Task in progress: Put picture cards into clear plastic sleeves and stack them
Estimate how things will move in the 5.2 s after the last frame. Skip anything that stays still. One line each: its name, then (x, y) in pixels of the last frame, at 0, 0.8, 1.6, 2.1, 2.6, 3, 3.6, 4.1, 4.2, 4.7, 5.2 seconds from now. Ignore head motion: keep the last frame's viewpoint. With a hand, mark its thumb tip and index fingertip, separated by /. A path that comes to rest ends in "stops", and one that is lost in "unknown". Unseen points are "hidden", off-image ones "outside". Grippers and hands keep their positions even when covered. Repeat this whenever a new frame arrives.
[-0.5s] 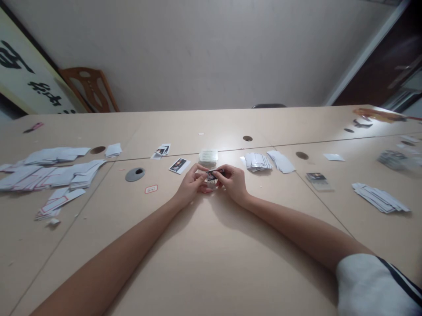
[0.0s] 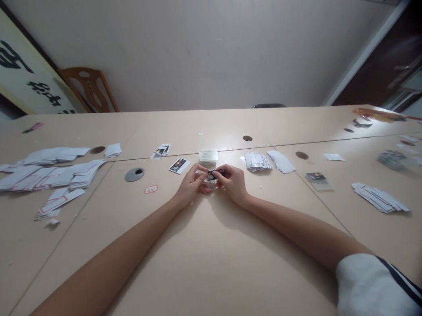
right hand: (213, 172)/(214, 175) (213, 172)/(215, 174) (213, 172)/(214, 174) (214, 170)/(215, 174) (219, 162)/(215, 175) (219, 163)/(217, 176) (215, 169)/(220, 172) (220, 168)/(222, 174) stops

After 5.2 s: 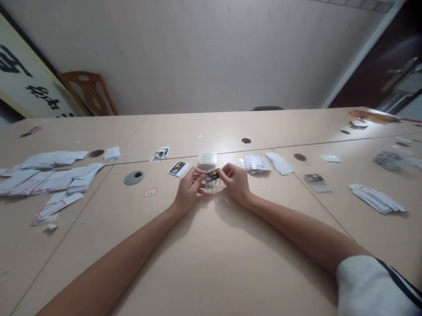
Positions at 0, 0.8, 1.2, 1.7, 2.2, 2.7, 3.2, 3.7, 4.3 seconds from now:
clear plastic sleeve with picture card: (212, 180) (212, 179) (210, 177) (211, 175) (213, 172) (224, 172) (325, 158) (319, 169) (311, 181)
left hand: (208, 175)/(204, 176) (206, 174)/(203, 175) (207, 175)/(201, 172) (207, 176)/(201, 172) (203, 171)/(200, 170) (201, 170)/(197, 164) (174, 166)/(171, 160) (179, 170)/(177, 168) (176, 166)/(177, 165)
right hand: (220, 170)/(222, 177) (219, 168)/(221, 175) (218, 170)/(219, 173) (216, 171)/(218, 169) (208, 180)/(215, 165) (219, 182)/(226, 162) (310, 163)/(331, 154) unknown

